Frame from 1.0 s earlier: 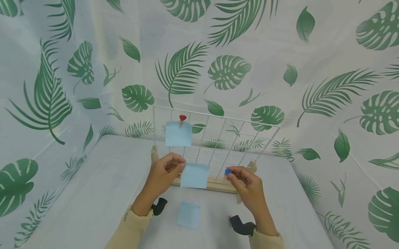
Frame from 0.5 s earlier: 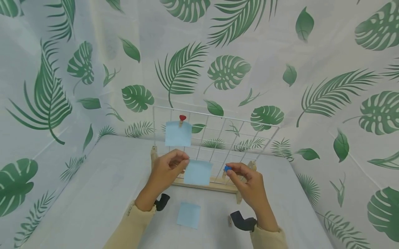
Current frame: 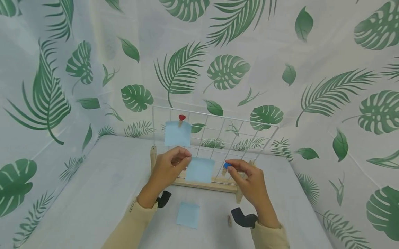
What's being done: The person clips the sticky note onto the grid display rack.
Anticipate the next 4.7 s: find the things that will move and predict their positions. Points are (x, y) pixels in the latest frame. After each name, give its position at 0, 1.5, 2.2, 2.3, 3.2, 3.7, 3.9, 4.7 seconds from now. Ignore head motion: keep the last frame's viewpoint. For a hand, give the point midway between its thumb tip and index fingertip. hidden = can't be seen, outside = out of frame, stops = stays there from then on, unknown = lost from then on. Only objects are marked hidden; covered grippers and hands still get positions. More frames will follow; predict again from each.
light blue sticky note: (200, 170) (204, 161) (207, 155) (207, 153) (208, 146) (207, 141) (207, 140) (209, 139)
blue heart wooden clip: (225, 168) (224, 156) (224, 150) (224, 149) (222, 142) (222, 138) (222, 136) (214, 127)
left hand: (198, 157) (202, 148) (205, 142) (205, 142) (206, 135) (206, 131) (206, 130) (209, 128)
right hand: (233, 166) (233, 154) (233, 148) (232, 147) (231, 140) (231, 135) (232, 134) (224, 124)

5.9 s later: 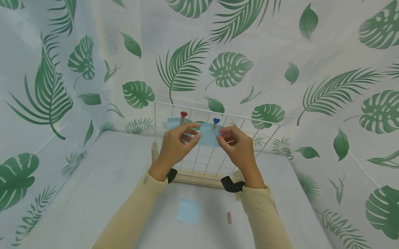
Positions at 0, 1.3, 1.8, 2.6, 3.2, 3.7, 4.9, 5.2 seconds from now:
left hand: (206, 131) (208, 148) (208, 155) (208, 166) (205, 174) (204, 179) (200, 188) (198, 190)
right hand: (226, 135) (230, 154) (231, 159) (234, 168) (237, 175) (240, 182) (240, 194) (238, 197)

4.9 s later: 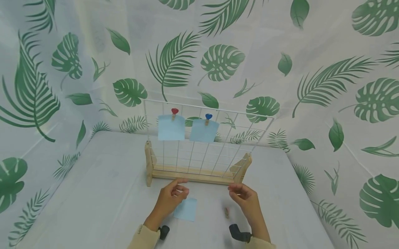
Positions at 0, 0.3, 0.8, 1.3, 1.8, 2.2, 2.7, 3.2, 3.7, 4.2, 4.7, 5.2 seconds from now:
light blue sticky note: (186, 209) (186, 209) (186, 209) (186, 209) (186, 209) (186, 209) (186, 210) (187, 207) (190, 201) (192, 200) (194, 199) (198, 196)
pink heart wooden clip: (226, 212) (226, 212) (226, 212) (226, 212) (226, 212) (226, 209) (226, 211) (227, 205) (228, 197) (232, 193) (235, 190) (238, 184)
left hand: (195, 185) (194, 187) (191, 190) (187, 197) (187, 200) (187, 200) (187, 199) (188, 195) (191, 190) (192, 189) (195, 187) (198, 183)
right hand: (235, 189) (234, 193) (235, 198) (233, 203) (230, 205) (230, 207) (232, 207) (235, 200) (235, 192) (238, 189) (239, 186) (242, 181)

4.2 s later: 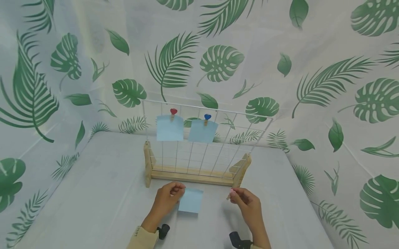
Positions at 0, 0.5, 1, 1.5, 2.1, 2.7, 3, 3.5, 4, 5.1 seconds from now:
light blue sticky note: (191, 201) (193, 200) (197, 196) (200, 192) (203, 187) (204, 182) (204, 180) (205, 178) (209, 174) (219, 165)
pink heart wooden clip: (231, 194) (234, 190) (237, 185) (239, 182) (239, 180) (238, 177) (238, 176) (238, 175) (239, 170) (241, 165)
left hand: (191, 190) (194, 188) (197, 184) (200, 180) (203, 174) (204, 169) (204, 167) (205, 166) (209, 162) (218, 153)
right hand: (237, 190) (239, 187) (242, 182) (244, 179) (245, 178) (244, 174) (245, 174) (245, 172) (246, 168) (247, 163)

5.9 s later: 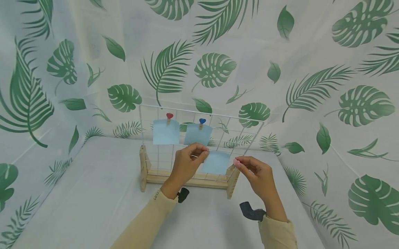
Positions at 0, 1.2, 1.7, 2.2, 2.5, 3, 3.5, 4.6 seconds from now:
light blue sticky note: (216, 163) (221, 157) (224, 153) (226, 148) (227, 146) (229, 143) (230, 141) (232, 138)
pink heart wooden clip: (236, 164) (239, 158) (239, 155) (238, 148) (240, 144) (241, 139) (242, 133) (236, 127)
left hand: (215, 151) (220, 145) (223, 142) (225, 138) (227, 137) (228, 134) (229, 132) (230, 130)
right hand: (242, 162) (246, 156) (246, 153) (245, 147) (247, 142) (250, 137) (251, 131) (246, 125)

